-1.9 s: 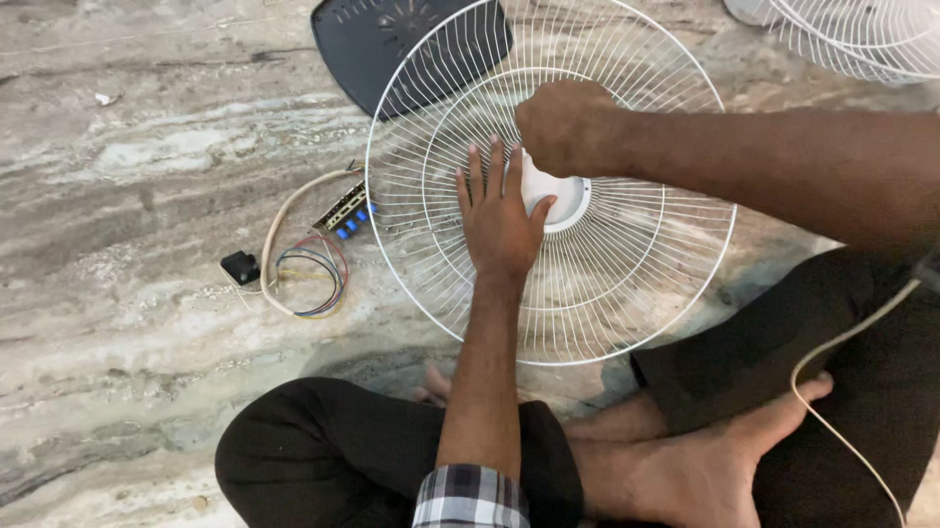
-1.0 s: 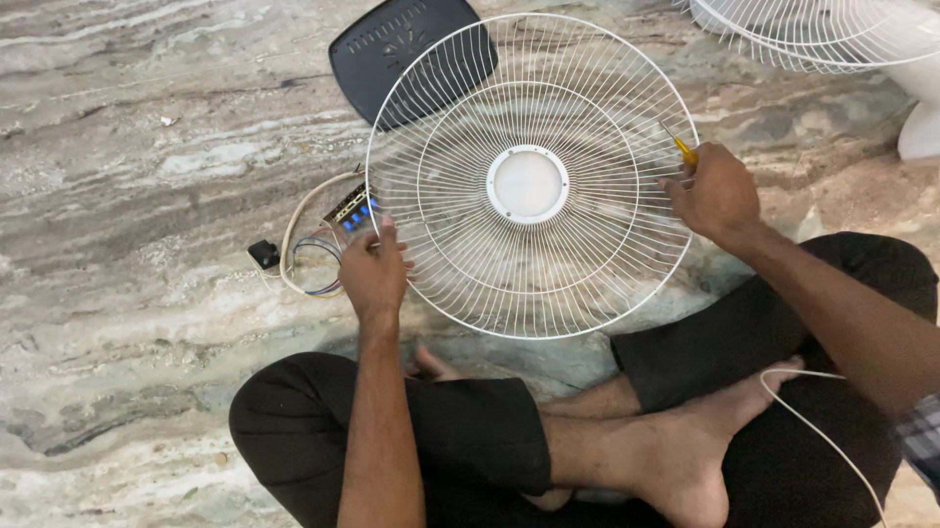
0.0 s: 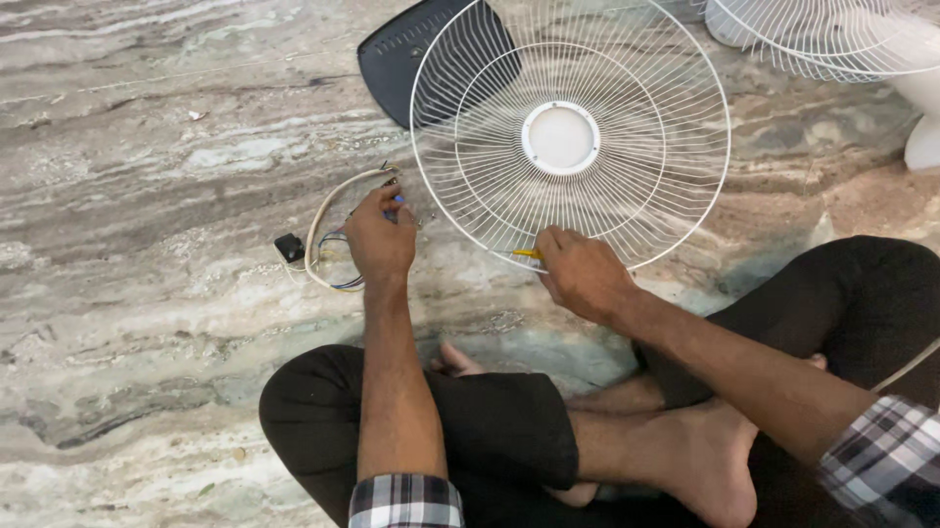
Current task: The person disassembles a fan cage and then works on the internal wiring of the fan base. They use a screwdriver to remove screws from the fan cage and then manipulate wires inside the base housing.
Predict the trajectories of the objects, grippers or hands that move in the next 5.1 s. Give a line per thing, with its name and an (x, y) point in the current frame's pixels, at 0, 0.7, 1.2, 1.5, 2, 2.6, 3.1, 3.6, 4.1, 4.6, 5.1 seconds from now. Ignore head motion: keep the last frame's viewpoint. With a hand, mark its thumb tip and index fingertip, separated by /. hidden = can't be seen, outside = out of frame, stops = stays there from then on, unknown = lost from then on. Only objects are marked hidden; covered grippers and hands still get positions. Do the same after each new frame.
white wire front fan grille: (562, 135) (569, 149) (543, 155) (551, 143) stops
yellow-handled screwdriver: (526, 254) (500, 269) (557, 195) (610, 155) (588, 154) (592, 158) (589, 165) (575, 174) (639, 167) (636, 165) (628, 171)
small metal screw: hidden hidden hidden hidden (553, 190) (558, 194) (558, 198) (556, 196) (596, 194) (595, 187) (584, 192)
left hand: (403, 210)/(394, 189) (416, 227)/(410, 226) (401, 196)/(394, 198) (517, 192)/(509, 192) (549, 188)/(550, 196) (557, 214)/(545, 194) (556, 219)/(543, 201) (556, 219)/(540, 200) (584, 216)/(540, 203) (574, 220)/(541, 206) (582, 222)/(547, 200)
right hand: (544, 277)/(549, 252) (515, 278)/(522, 270) (535, 226)/(543, 201) (582, 193)/(591, 179) (561, 191)/(574, 171) (566, 198)/(577, 186) (565, 203)/(574, 193) (561, 202)/(571, 189) (604, 202)/(611, 195) (600, 198)/(617, 189) (590, 203)/(601, 192)

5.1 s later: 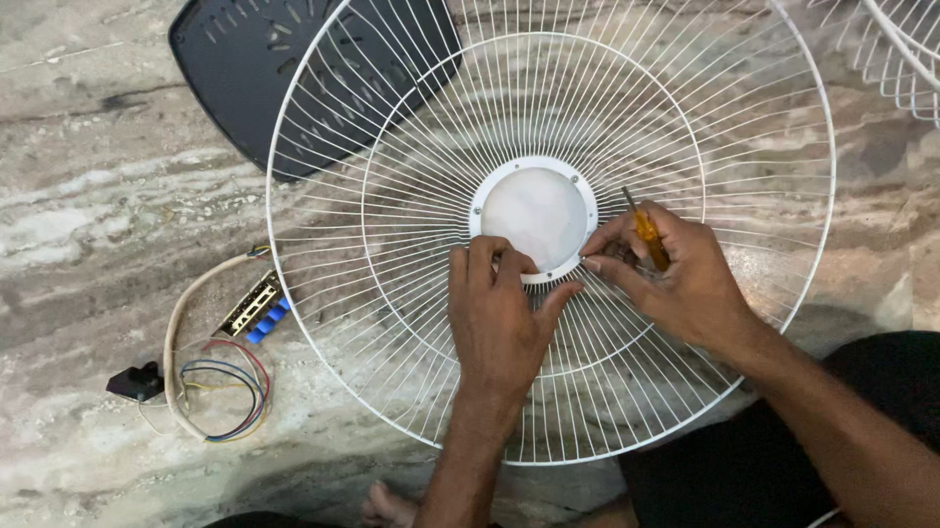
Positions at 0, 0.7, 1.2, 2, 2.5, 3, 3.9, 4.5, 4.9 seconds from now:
yellow-handled screwdriver: (646, 227) (639, 235) (629, 237) (633, 234) (631, 232) (610, 245) (624, 247) (604, 247) (596, 247)
small metal screw: (582, 258) (577, 267) (573, 270) (574, 267) (572, 265) (561, 271) (563, 241) hidden hidden
left hand: (578, 296)/(528, 265) (575, 292)/(536, 265) (578, 290)/(546, 264) (579, 288)/(546, 258) (585, 287)/(550, 260) (581, 288)/(548, 252) (569, 260)/(552, 237) (568, 248)/(555, 232) (568, 249)/(558, 232)
right hand: (590, 271)/(606, 256) (588, 273)/(618, 267) (587, 274)/(623, 268) (587, 271)/(625, 267) (585, 272)/(620, 266) (569, 277)/(591, 265) (626, 262)/(630, 239) (597, 269)/(605, 241) (590, 272)/(602, 241)

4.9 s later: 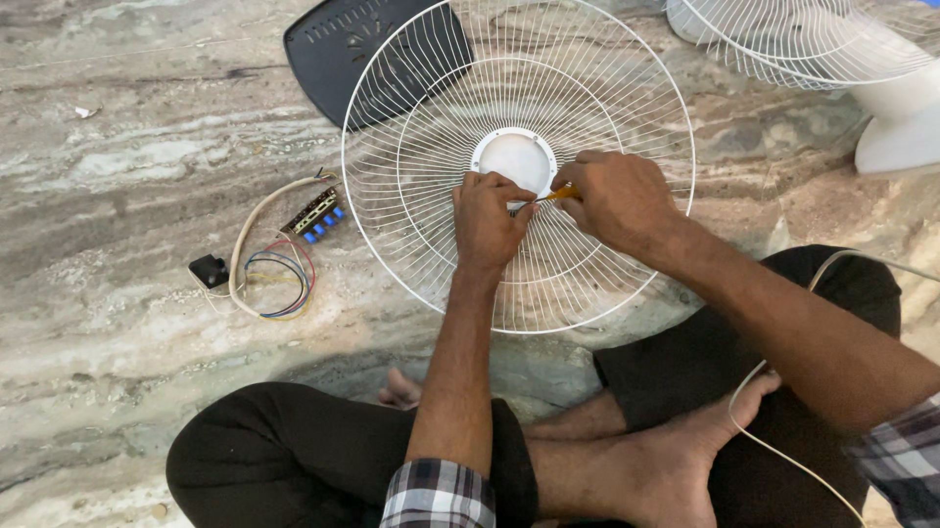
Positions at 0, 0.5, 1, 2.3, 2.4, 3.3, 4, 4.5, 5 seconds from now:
yellow-handled screwdriver: (560, 194) (559, 192) (551, 193) (537, 191) hidden hidden hidden hidden hidden
right hand: (556, 211)/(564, 191) (556, 209)/(564, 191) (556, 198)/(561, 176) (550, 188)/(554, 169) (543, 195)/(564, 175) (554, 194)/(573, 181) (558, 199)/(581, 192) (565, 193)/(567, 182) (569, 196)/(549, 179)

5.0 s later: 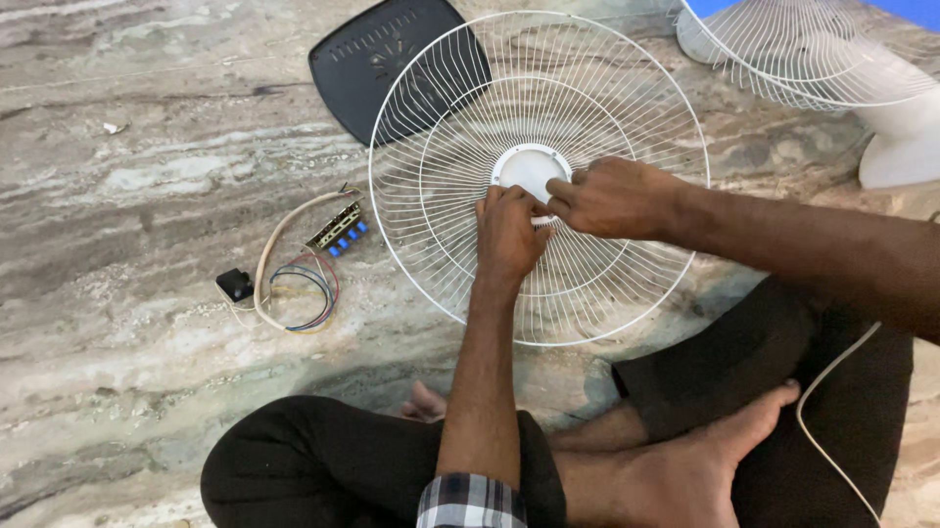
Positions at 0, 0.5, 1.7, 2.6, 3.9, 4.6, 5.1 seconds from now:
white wire front fan grille: (533, 182) (533, 182) (533, 182) (533, 182) (477, 116) (472, 30) (473, 92)
yellow-handled screwdriver: hidden (563, 218) hidden hidden (802, 162) (707, 127) (704, 148)
left hand: (555, 235)/(546, 216) (554, 238)/(547, 218) (552, 233)/(503, 167) (554, 236)/(472, 169) (407, 159)/(416, 126) outside/(28, 231) (227, 199)/(224, 194)
right hand: (575, 213)/(556, 196) (574, 223)/(593, 210) (574, 210)/(578, 195) (573, 213)/(579, 195) (777, 167)/(782, 202) (646, 138)/(653, 119) (635, 161)/(657, 165)

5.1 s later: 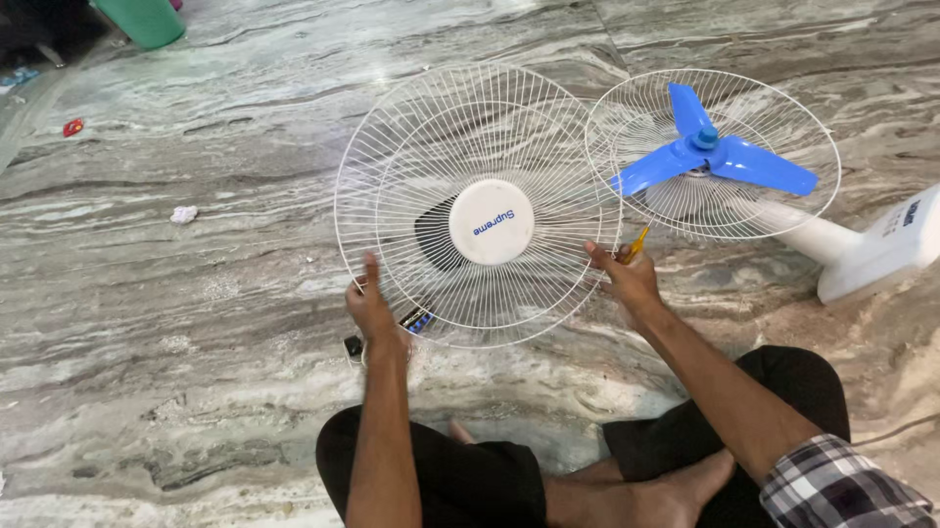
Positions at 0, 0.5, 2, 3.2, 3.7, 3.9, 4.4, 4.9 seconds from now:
white wire front fan grille: (486, 214) (504, 242) (318, 257) (262, 248) (270, 255) stops
yellow-handled screwdriver: (639, 242) (666, 236) (431, 253) (533, 295) (542, 297) (585, 272) (727, 221) (918, 183)
left hand: (369, 258)/(367, 266) (467, 286)/(395, 315) (271, 352)/(281, 335) (227, 342)/(237, 315) (261, 304)/(253, 326) (345, 276)/(296, 272) (514, 326)/(505, 296) (579, 348)/(538, 308)
right hand: (591, 250)/(616, 255) (612, 230)/(642, 249) (434, 225)/(422, 253) (522, 291)/(511, 301) (519, 312)/(519, 310) (561, 284)/(583, 290) (711, 225)/(727, 217) (856, 210)/outside

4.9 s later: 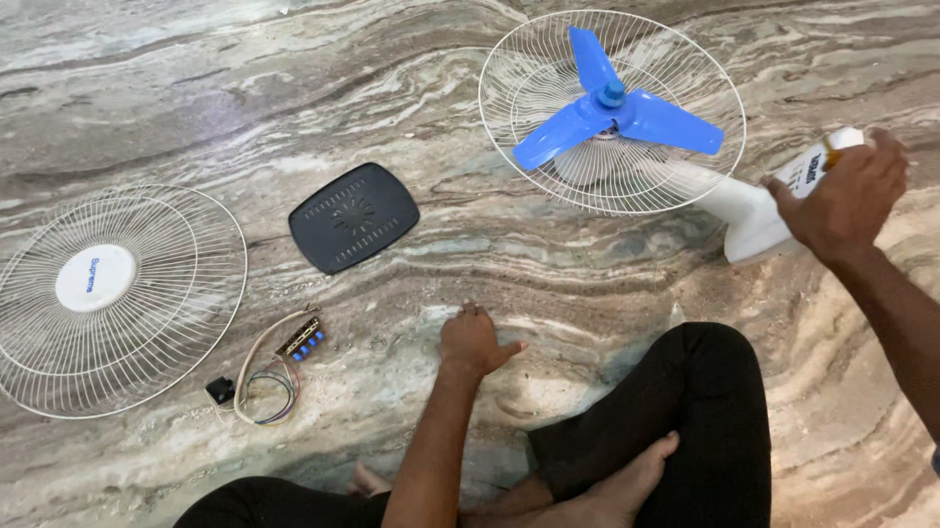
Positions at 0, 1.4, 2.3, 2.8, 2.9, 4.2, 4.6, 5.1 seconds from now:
yellow-handled screwdriver: (831, 154) (609, 189) (640, 215) (631, 240) (595, 279) (746, 109) (723, 61) (766, 94)
white table fan with blue blades: (676, 170) (563, 143) (554, 149) (575, 135) (579, 136) (602, 141) (591, 117) (631, 95)
left hand: (526, 349)/(477, 307) (532, 349)/(486, 301) (491, 253)/(464, 240) (503, 235)/(477, 214) (498, 235)/(476, 212) (512, 209)/(542, 233) (458, 237)/(469, 243) (428, 314)/(426, 309)
right hand: (776, 182)/(857, 161) (577, 193)/(595, 181) (598, 223)/(601, 224) (593, 243)/(594, 237) (583, 250)/(586, 241) (703, 115)/(715, 150) (675, 78)/(686, 106) (710, 99)/(715, 93)

